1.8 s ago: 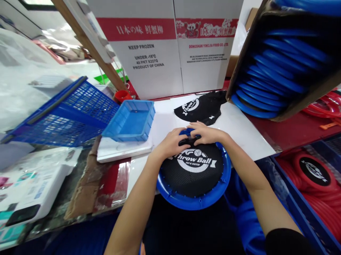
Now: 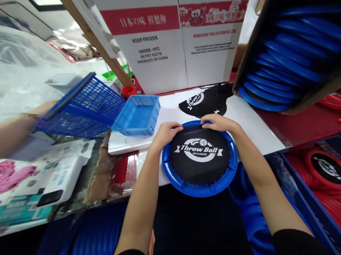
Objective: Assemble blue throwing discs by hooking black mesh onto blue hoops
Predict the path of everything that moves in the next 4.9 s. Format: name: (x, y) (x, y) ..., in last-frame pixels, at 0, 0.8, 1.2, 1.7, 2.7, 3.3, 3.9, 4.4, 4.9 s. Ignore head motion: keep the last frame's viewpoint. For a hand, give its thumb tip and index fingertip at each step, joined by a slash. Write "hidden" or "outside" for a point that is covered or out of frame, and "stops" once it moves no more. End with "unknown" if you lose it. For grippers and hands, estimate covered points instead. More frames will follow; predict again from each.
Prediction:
left hand: (182, 128)/(184, 130) (183, 127)/(183, 131) (183, 127)/(183, 131) (183, 127)/(183, 131) (193, 140)/(193, 132) (187, 129)/(189, 130) (187, 127)/(188, 128) (187, 128)/(186, 126) (185, 129)/(191, 131)
right hand: (202, 127)/(201, 127) (201, 122)/(201, 125) (201, 122)/(201, 125) (200, 122)/(200, 124) (201, 128)/(195, 129) (194, 135)/(192, 132) (193, 126)/(192, 128) stops

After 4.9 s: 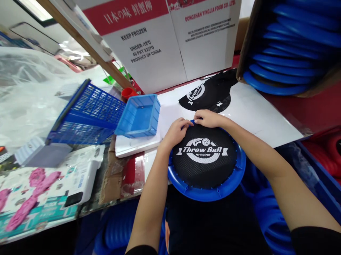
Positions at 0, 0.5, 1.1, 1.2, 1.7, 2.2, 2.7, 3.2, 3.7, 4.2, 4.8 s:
blue hoop with black Throw Ball mesh: (206, 159) (205, 158) (203, 148) (203, 149) (197, 152) (199, 149) (199, 150) (199, 153) (200, 151) (200, 155) (204, 185)
plain blue plastic hoop: hidden hidden hidden hidden outside outside outside (231, 128) (204, 145) (204, 149) (192, 197)
left hand: (187, 125)/(194, 127) (193, 128)/(195, 126) (185, 127)/(195, 119) (186, 129)/(197, 122) (186, 129)/(196, 122) (185, 129)/(197, 121) (186, 128)/(197, 120) (181, 123)/(185, 119) (206, 195)/(201, 185) (201, 189)/(205, 170) (234, 236)/(227, 191)
right hand: (195, 121)/(194, 123) (198, 121)/(196, 123) (204, 123)/(197, 119) (203, 123)/(196, 119) (205, 110)/(200, 109) outside (293, 23)/(281, 14) (252, 169)/(239, 167) (219, 177)/(211, 174) (240, 174)/(224, 164) (298, 225)/(267, 216)

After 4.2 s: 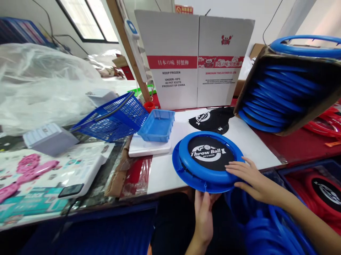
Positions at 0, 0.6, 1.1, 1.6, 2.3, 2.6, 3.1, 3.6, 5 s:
blue hoop with black Throw Ball mesh: (205, 163) (214, 175) (215, 177) (215, 180) (220, 187) (220, 187) (223, 170) (225, 160) (224, 171)
plain blue plastic hoop: (211, 157) (217, 165) (216, 177) (216, 178) (220, 187) (220, 187) (224, 169) (224, 159) (222, 169)
left hand: (205, 190)/(207, 178) (235, 200)/(229, 182) (240, 210)/(234, 194) (239, 212)/(232, 193) (251, 221)/(240, 198) (253, 221)/(241, 195) (247, 193)/(237, 174) (234, 181)/(231, 167) (258, 207)/(243, 186)
right hand: (235, 182)/(224, 171) (268, 188)/(253, 174) (258, 220)/(241, 196) (260, 221)/(244, 198) (272, 234)/(251, 206) (271, 233)/(252, 206) (257, 200)/(244, 184) (242, 184)/(233, 176) (259, 200)/(244, 187)

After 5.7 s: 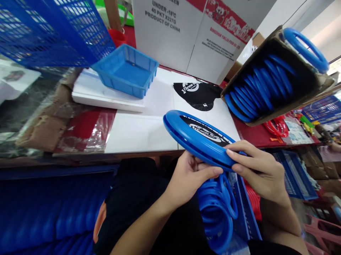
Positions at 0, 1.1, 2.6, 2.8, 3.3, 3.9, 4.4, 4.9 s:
blue hoop with black Throw Ball mesh: (202, 142) (201, 143) (216, 145) (216, 149) (215, 149) (217, 149) (217, 148) (205, 143)
plain blue plastic hoop: (204, 138) (201, 140) (219, 140) (217, 146) (217, 146) (221, 146) (220, 144) (207, 141)
left hand: (228, 174)/(212, 156) (221, 175)/(212, 153) (235, 174)/(221, 156) (238, 177)/(224, 158) (230, 175)/(219, 159) (230, 175)/(222, 161) (231, 175)/(222, 165) (208, 170)/(200, 164)
right hand: (231, 165)/(228, 152) (225, 168)/(216, 156) (239, 169)/(237, 160) (245, 172)/(244, 161) (241, 173)/(234, 161) (243, 174)/(236, 162) (246, 176)/(232, 165) (221, 173)/(206, 164)

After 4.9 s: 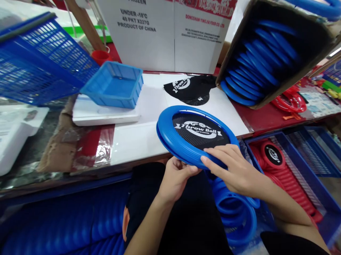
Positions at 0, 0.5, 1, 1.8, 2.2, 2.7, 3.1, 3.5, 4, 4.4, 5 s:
blue hoop with black Throw Ball mesh: (196, 139) (194, 136) (193, 136) (178, 141) (178, 142) (179, 141) (182, 140) (182, 141) (182, 142) (181, 142) (179, 142)
plain blue plastic hoop: (198, 136) (194, 135) (193, 136) (178, 141) (178, 142) (179, 141) (182, 140) (182, 141) (182, 142) (181, 142) (179, 142)
left hand: (201, 166)/(195, 161) (185, 158)/(184, 164) (189, 156)/(184, 161) (167, 161)/(160, 161) (165, 165)/(157, 165) (165, 163)/(162, 160) (167, 163)/(166, 159) (167, 164)/(167, 161) (167, 164)/(166, 158) (167, 165)/(164, 166) (168, 166)/(163, 164)
right hand: (220, 167)/(199, 160) (199, 173)/(190, 165) (198, 172)/(188, 169) (212, 146)/(207, 147) (211, 145)/(206, 145) (194, 143)/(191, 135) (157, 132)/(153, 124) (157, 128)/(156, 124) (156, 139)/(155, 142) (213, 130)/(215, 125) (212, 146)/(209, 145)

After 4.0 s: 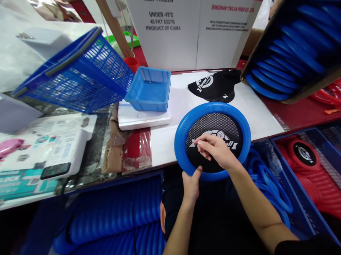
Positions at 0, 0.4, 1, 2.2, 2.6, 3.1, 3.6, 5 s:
blue hoop with black Throw Ball mesh: (213, 142) (213, 142) (210, 142) (287, 160) (280, 158) (299, 170) (293, 164) (291, 164)
plain blue plastic hoop: (213, 142) (213, 142) (210, 142) (287, 160) (280, 158) (299, 167) (294, 168) (291, 166)
left hand: (200, 164)/(196, 158) (202, 165)/(197, 166) (203, 166)/(196, 164) (259, 170)/(255, 167) (246, 167)/(245, 158) (290, 179)/(293, 162) (263, 171)/(272, 158) (272, 172)/(289, 159)
right hand: (196, 141)/(193, 144) (248, 130)/(250, 124) (248, 147)/(241, 145) unknown

